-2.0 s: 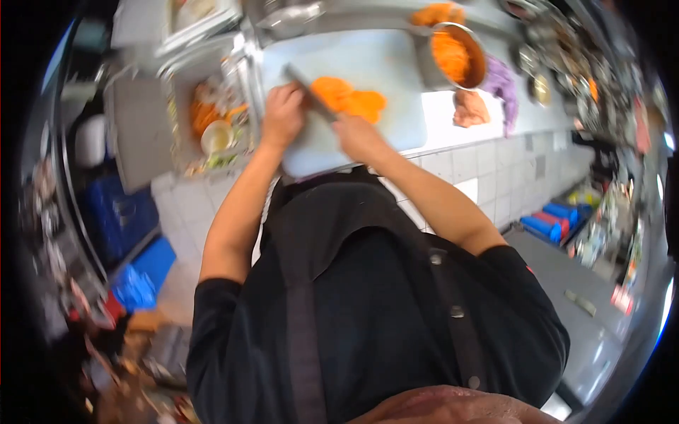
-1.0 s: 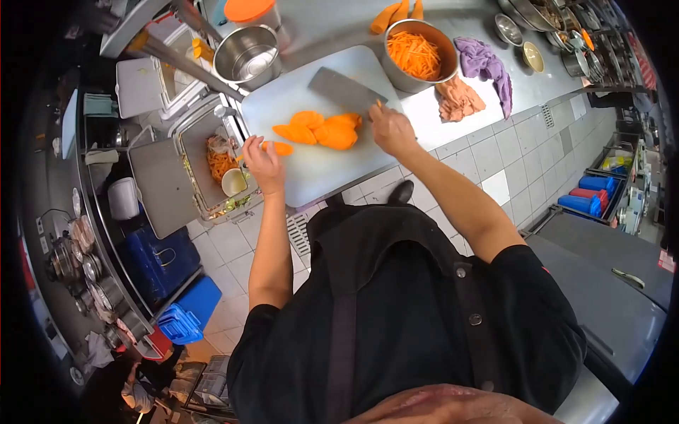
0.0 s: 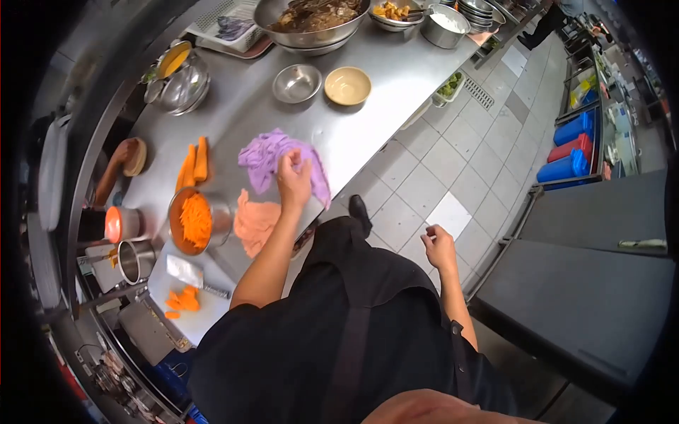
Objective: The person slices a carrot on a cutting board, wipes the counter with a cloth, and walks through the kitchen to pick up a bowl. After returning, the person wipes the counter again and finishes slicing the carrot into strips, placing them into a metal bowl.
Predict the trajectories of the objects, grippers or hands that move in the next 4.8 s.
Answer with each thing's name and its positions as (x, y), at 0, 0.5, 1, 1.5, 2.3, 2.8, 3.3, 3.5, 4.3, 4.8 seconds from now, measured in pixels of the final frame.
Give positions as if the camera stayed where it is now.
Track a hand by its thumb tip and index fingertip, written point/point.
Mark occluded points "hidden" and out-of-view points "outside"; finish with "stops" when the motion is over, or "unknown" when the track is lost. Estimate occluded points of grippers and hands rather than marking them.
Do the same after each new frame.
steel mixing bowl: (396, 13) (396, 13) (389, 13) (403, 28) (290, 54) (286, 39) (402, 36) (405, 20) outside outside
metal tongs: (417, 13) (417, 13) (414, 11) outside (425, 18) (421, 18) (434, 9) (420, 7) outside outside
small steel bowl: (297, 84) (297, 84) (297, 84) (297, 84) (297, 84) (297, 84) (297, 84) (297, 84) (297, 84) (280, 85)
fried food pieces: (392, 11) (392, 11) (392, 11) (403, 32) (281, 81) (295, 79) (295, 79) (295, 79) (295, 79) (277, 82)
left hand: (310, 162)/(301, 153) (386, 44)/(376, 40) (385, 19)/(378, 24) (400, 42)/(394, 44) (287, 88)/(279, 94) (289, 84)/(280, 85) (402, 65)/(394, 66) (404, 37)/(397, 39) (314, 105)/(312, 106) (283, 103)/(284, 109)
right hand: (423, 237)/(428, 232) (470, 110)/(474, 107) (423, 8)/(421, 8) outside outside outside outside outside (410, 48)/(406, 46) (364, 80)/(368, 82)

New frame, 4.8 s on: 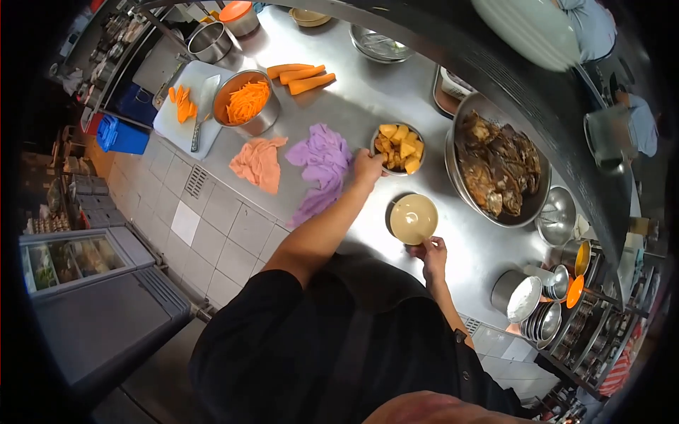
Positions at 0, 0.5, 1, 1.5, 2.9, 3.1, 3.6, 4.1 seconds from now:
purple cloth: (320, 165) (320, 165) (324, 164) (339, 183) (475, 345) (474, 314) (398, 267) (341, 153)
small steel bowl: (398, 149) (323, 47) (322, 41) stops
beige bowl: (413, 218) (404, 163) (398, 116) stops
fried food pieces: (399, 147) (321, 43) (326, 40) (331, 37) hidden hidden hidden hidden
left hand: (382, 157)/(376, 159) (316, 55)/(317, 58) (327, 119)/(340, 105) (326, 172)/(337, 161) (371, 260)/(374, 249) (375, 258)/(379, 247) (290, 263)/(286, 250) (221, 277)/(219, 272)
right hand: (425, 237)/(425, 240) (409, 184)/(407, 187) (331, 186)/(331, 177) (351, 197)/(350, 191) (489, 347)/(485, 346) (487, 315)/(487, 322) (392, 280)/(404, 266) (325, 161)/(334, 141)

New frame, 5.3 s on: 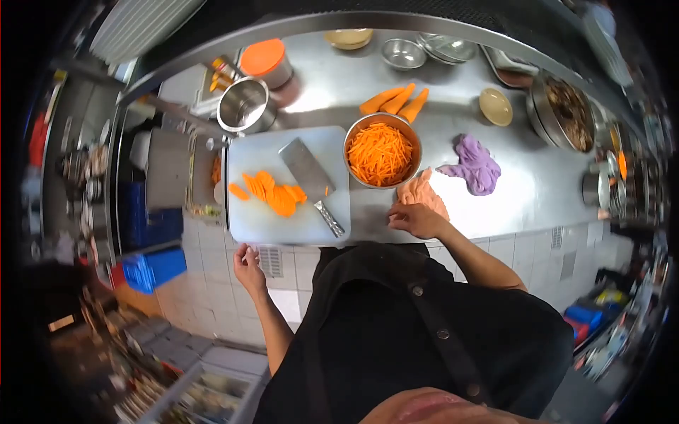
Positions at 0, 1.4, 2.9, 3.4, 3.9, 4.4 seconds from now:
small steel bowl: (403, 54) (512, 253) (508, 370) (564, 332) (594, 311) (617, 290)
left hand: (248, 249)/(246, 246) (343, 244)/(343, 240) (533, 247)/(531, 244) (575, 254)/(572, 252) (584, 254)/(582, 252) (627, 271)/(625, 269)
right hand: (391, 226)/(389, 217) (511, 270)/(506, 270) (501, 374)/(499, 373) (559, 337)/(557, 336) (591, 316)/(590, 315) (615, 297)/(614, 298)

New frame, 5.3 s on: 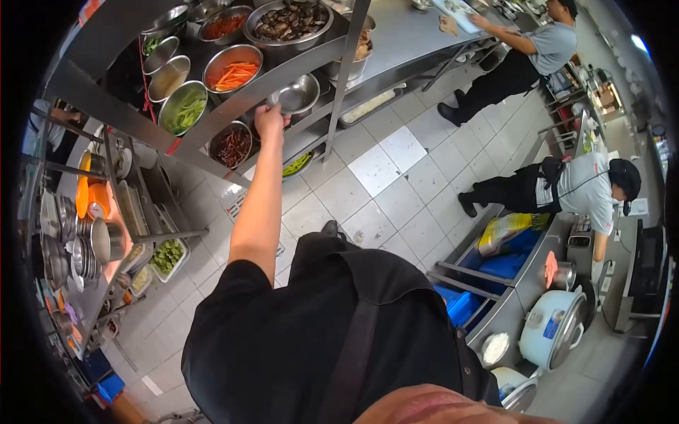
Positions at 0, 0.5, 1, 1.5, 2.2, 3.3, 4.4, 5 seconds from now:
purple cloth: (72, 314) (72, 314) (72, 314) (72, 314) (72, 314) (72, 314) (82, 349) (69, 312)
left hand: (278, 104)/(276, 106) (340, 227)/(332, 223) (347, 307)/(339, 295) (270, 397)/(265, 398) (250, 409)/(247, 407) (140, 387)/(143, 388) (88, 367)/(88, 364) (74, 337)/(72, 333)
right hand: (428, 293)/(424, 295) (439, 258)/(441, 263) (402, 228)/(407, 233) (334, 268)/(340, 266) (186, 313)/(192, 313) (77, 335)/(73, 326) (84, 353)/(81, 352) (71, 314)/(66, 306)

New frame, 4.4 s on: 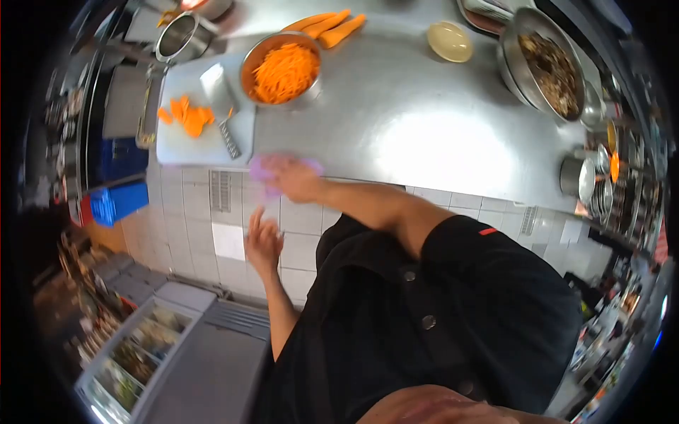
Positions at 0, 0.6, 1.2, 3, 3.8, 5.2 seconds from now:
purple cloth: (278, 170) (402, 91) (553, 226) (431, 123) stops
peach cloth: hidden (343, 129) (362, 117) (368, 119) stops
left hand: (259, 227)/(264, 218) (344, 141)/(341, 125) (361, 134)/(356, 112) (280, 281)/(276, 282) (322, 292)/(328, 240) (160, 163)/(157, 157)
right hand: (282, 185)/(266, 174) (413, 104)/(427, 83) (561, 230)/(565, 232) unknown

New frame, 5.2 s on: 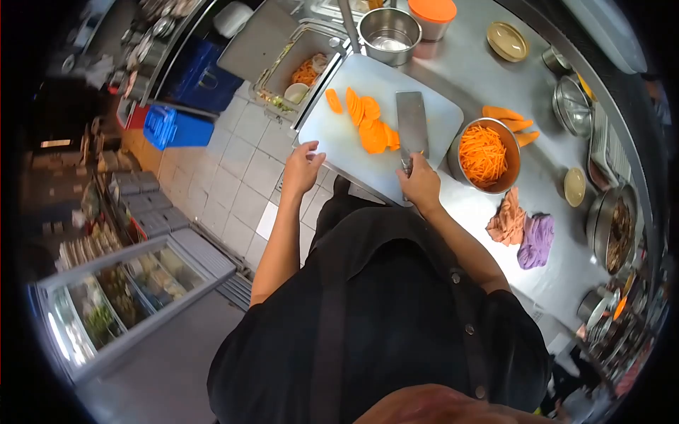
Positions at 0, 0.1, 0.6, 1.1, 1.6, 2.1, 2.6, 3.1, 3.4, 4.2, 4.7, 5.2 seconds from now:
steel cleaver: (412, 129) (409, 122) (413, 121) (405, 137) (410, 139) (412, 140) (407, 136) (392, 132) (391, 136) (388, 136) (387, 124) (386, 124)
left hand: (323, 156)/(316, 145) (325, 131)/(320, 120) (367, 115)/(379, 104) (365, 137)/(377, 111) (383, 152)/(393, 133) (392, 150)/(397, 141) (378, 140)/(378, 136) (374, 139)/(373, 136) stops
right hand: (401, 172)/(412, 158) (399, 167)/(413, 151) (411, 164)/(421, 152) (405, 177)/(412, 171) (410, 178)/(417, 172) (410, 178)/(418, 171) (409, 172)/(414, 179) (401, 173)/(405, 175) (400, 172)/(404, 176) (394, 171)/(401, 178) (393, 158)/(399, 166) (392, 152)/(402, 158)

